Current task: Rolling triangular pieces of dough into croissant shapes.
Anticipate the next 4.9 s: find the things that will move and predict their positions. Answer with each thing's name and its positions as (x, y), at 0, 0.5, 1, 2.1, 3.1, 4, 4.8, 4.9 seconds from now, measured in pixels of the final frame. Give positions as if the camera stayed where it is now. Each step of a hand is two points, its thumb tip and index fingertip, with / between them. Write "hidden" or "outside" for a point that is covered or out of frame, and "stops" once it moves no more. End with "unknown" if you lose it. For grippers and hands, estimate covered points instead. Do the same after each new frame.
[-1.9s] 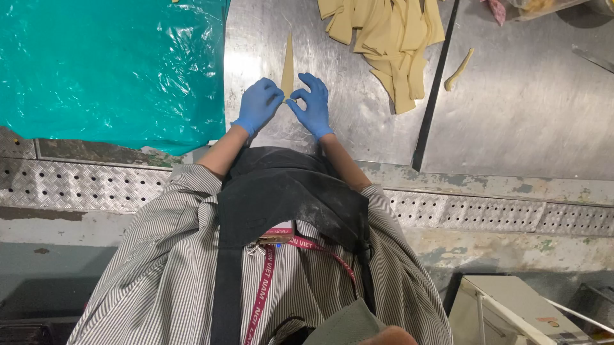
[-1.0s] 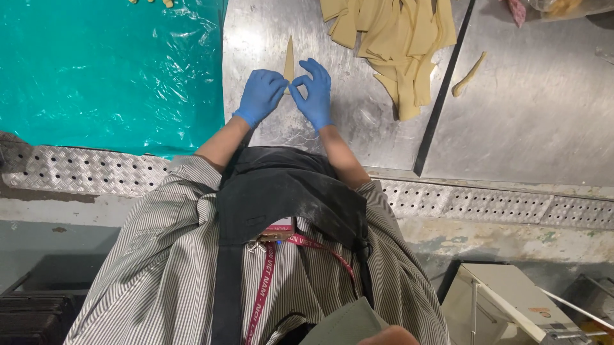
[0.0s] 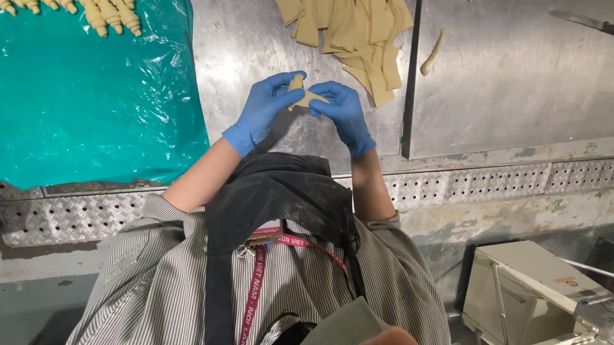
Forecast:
pale yellow croissant dough piece: (301, 94) (344, 122) (379, 136) (340, 99) (70, 19) (35, 6) stops
left hand: (298, 94)/(301, 76) (333, 114)/(337, 89) (356, 132)/(363, 103) (326, 95)/(333, 64) (103, 29)/(88, 19) (213, 87)/(206, 72) (183, 99)/(177, 87) (184, 98)/(180, 84)
right hand: (315, 104)/(311, 93) (350, 119)/(354, 106) (360, 124)/(370, 111) (335, 96)/(337, 88) (180, 59)/(187, 59) outside outside outside

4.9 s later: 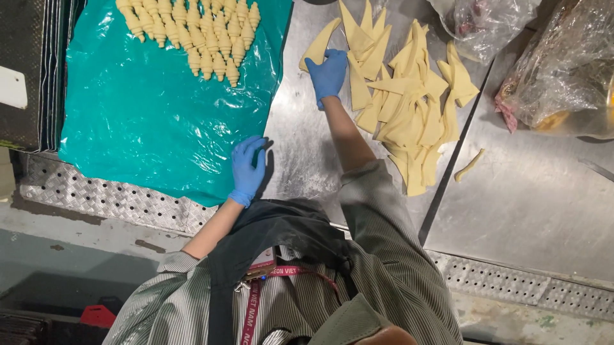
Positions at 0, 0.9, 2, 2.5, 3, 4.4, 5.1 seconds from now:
pale yellow croissant dough piece: (318, 48) (324, 155) (361, 181) (362, 184) (366, 183) (349, 173) (352, 179)
left hand: (264, 151)/(265, 140) (315, 147)/(314, 145) (348, 177)/(349, 171) (350, 179)/(351, 172) (358, 193)/(357, 175) (337, 168)/(341, 164) (341, 170)/(344, 161)
right hand: (306, 59)/(325, 54) (322, 159)/(334, 136) (350, 189)/(371, 171) (355, 192)/(371, 171) (356, 189)/(371, 172) (338, 171)/(348, 173) (355, 179)/(361, 171)

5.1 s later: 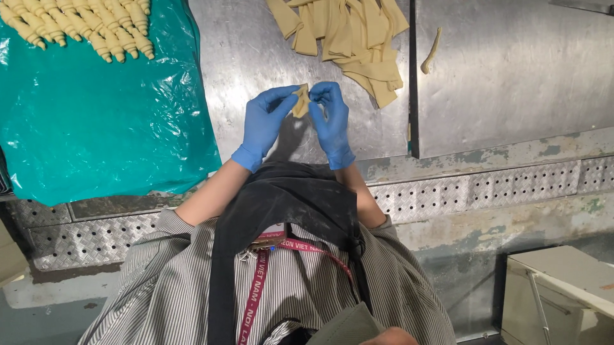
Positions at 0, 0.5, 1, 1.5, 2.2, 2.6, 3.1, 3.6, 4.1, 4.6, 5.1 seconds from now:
pale yellow croissant dough piece: (301, 101) (256, 81) (286, 96) (273, 113) (273, 102) (268, 102) (266, 100) (264, 91) stops
left hand: (293, 100)/(295, 90) (238, 78)/(241, 67) (272, 109)/(281, 103) (279, 124)/(287, 130) (282, 141)/(287, 148) (282, 142)/(284, 149) (283, 133)/(270, 149) (269, 126)/(267, 120) (267, 114)/(265, 112) (266, 124)/(264, 122) (268, 115)/(264, 112)
right hand: (311, 103)/(314, 92) (391, 82)/(409, 81) (283, 91)/(277, 78) (264, 103)/(263, 101) (260, 53)/(260, 56) (246, 37)/(249, 42) (256, 33)/(260, 22) (275, 125)/(274, 117) (272, 115)/(272, 108) (278, 119)/(279, 115) (273, 111)/(275, 108)

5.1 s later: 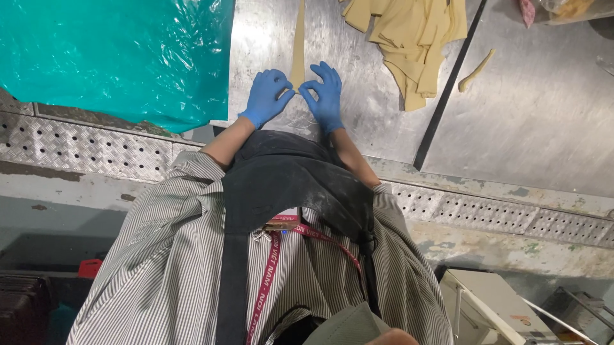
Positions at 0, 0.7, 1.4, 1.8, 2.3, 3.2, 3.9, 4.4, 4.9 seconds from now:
pale yellow croissant dough piece: (298, 59) (295, 50) (294, 44) (306, 56) (335, 98) (388, 139) outside outside outside
left hand: (294, 93)/(290, 89) (296, 80)/(293, 73) (296, 78)/(296, 66) (307, 69)/(308, 51) (317, 77)/(325, 57) (349, 96)/(353, 58) (179, 50)/(182, 6) (160, 33)/outside (183, 55)/(190, 33)
right hand: (300, 90)/(303, 88) (300, 73)/(303, 71) (314, 65)/(313, 60) (325, 64)/(327, 46) (345, 89)/(346, 87) (361, 91)/(371, 73) (216, 48)/(225, 28) (196, 31)/(203, 16) (206, 47)/(219, 43)

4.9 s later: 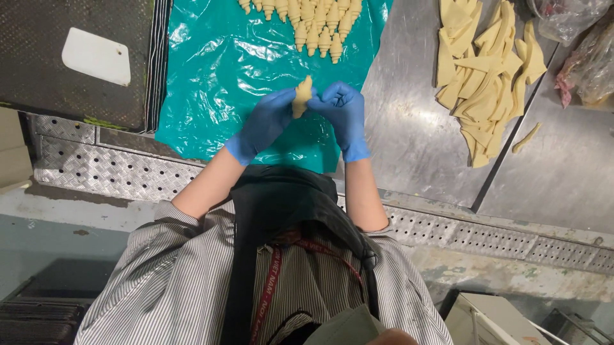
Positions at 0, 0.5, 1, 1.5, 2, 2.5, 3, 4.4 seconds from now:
pale yellow croissant dough piece: (302, 97) (294, 30) (348, 41) stops
pale yellow croissant dough piece: hidden hidden hidden (513, 104) (513, 104) (513, 105) hidden (433, 153)
left hand: (302, 112)/(313, 96) (299, 34)/(283, 22) (336, 85)/(328, 70) (368, 116)/(371, 111) (377, 120)/(380, 115) (372, 117)/(376, 111) (392, 108)/(395, 94) (378, 167)/(376, 168)
right hand: (311, 103)/(323, 100) (373, 104)/(358, 114) (398, 147)/(389, 145) (447, 118)/(464, 110) (432, 112)/(440, 103) (458, 100)/(464, 99) (577, 70)/(565, 80) (405, 102)/(397, 99)

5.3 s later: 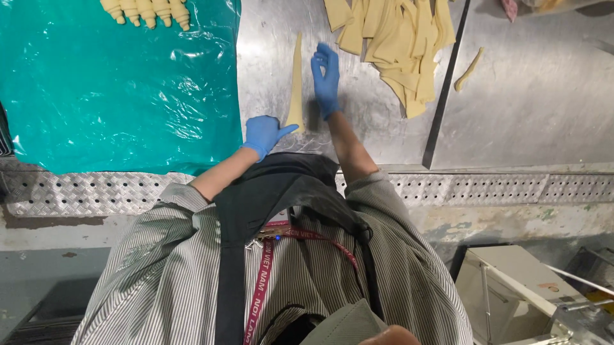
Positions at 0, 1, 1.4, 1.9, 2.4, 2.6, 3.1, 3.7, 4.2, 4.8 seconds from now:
pale yellow croissant dough piece: (296, 94) (291, 85) (291, 83) (286, 76) (284, 71) (283, 69) (282, 69) (297, 81) (315, 120) (326, 160)
left hand: (297, 131)/(271, 136) (289, 110)/(286, 101) (285, 110)/(284, 106) (287, 108)/(284, 105) (290, 105)/(287, 98) (289, 97)/(284, 96) (290, 93)/(287, 86) (300, 77)/(301, 66) (312, 99)/(319, 79) (322, 116)/(330, 90)
right hand: (313, 59)/(320, 45) (298, 112)/(302, 106) (296, 109)/(301, 104) (290, 108)/(297, 104) (290, 98)/(295, 97) (290, 96)/(295, 91) (302, 83)/(301, 79) (315, 85)/(313, 73) (335, 103)/(333, 98) (345, 119)/(353, 108)

